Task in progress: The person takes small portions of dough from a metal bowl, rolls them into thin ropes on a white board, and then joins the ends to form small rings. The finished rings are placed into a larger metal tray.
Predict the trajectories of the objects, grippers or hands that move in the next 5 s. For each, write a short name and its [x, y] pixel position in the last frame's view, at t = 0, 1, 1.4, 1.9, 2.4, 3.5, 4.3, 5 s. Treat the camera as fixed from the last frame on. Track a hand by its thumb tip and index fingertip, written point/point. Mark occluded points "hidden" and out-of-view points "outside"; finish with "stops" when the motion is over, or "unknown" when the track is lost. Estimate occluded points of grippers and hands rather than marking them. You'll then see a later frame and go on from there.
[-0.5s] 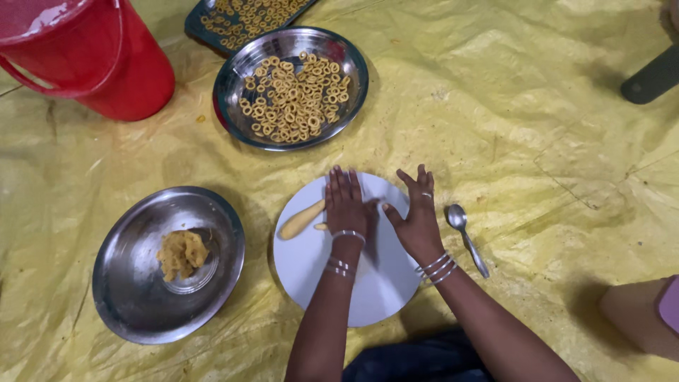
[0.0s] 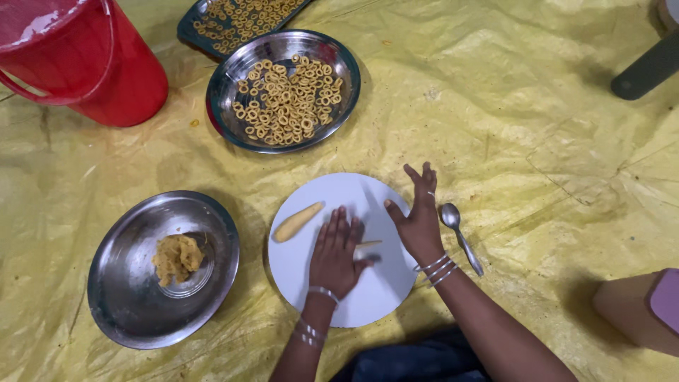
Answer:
thin dough rope: [351, 247] [360, 252] [358, 229] [361, 248] [368, 260] [369, 268] [365, 255] [364, 253]
left hand: [376, 260]/[353, 216] [397, 262]/[369, 225] [385, 212]/[361, 177] [386, 241]/[361, 204] [392, 267]/[363, 229] [398, 274]/[371, 236] [416, 284]/[389, 239] [408, 273]/[389, 234]
right hand: [387, 205]/[409, 168] [392, 197]/[413, 165] [392, 198]/[412, 167] [395, 194]/[414, 168] [394, 195]/[409, 169] [395, 193]/[409, 169] [406, 187]/[419, 165] [389, 204]/[410, 172]

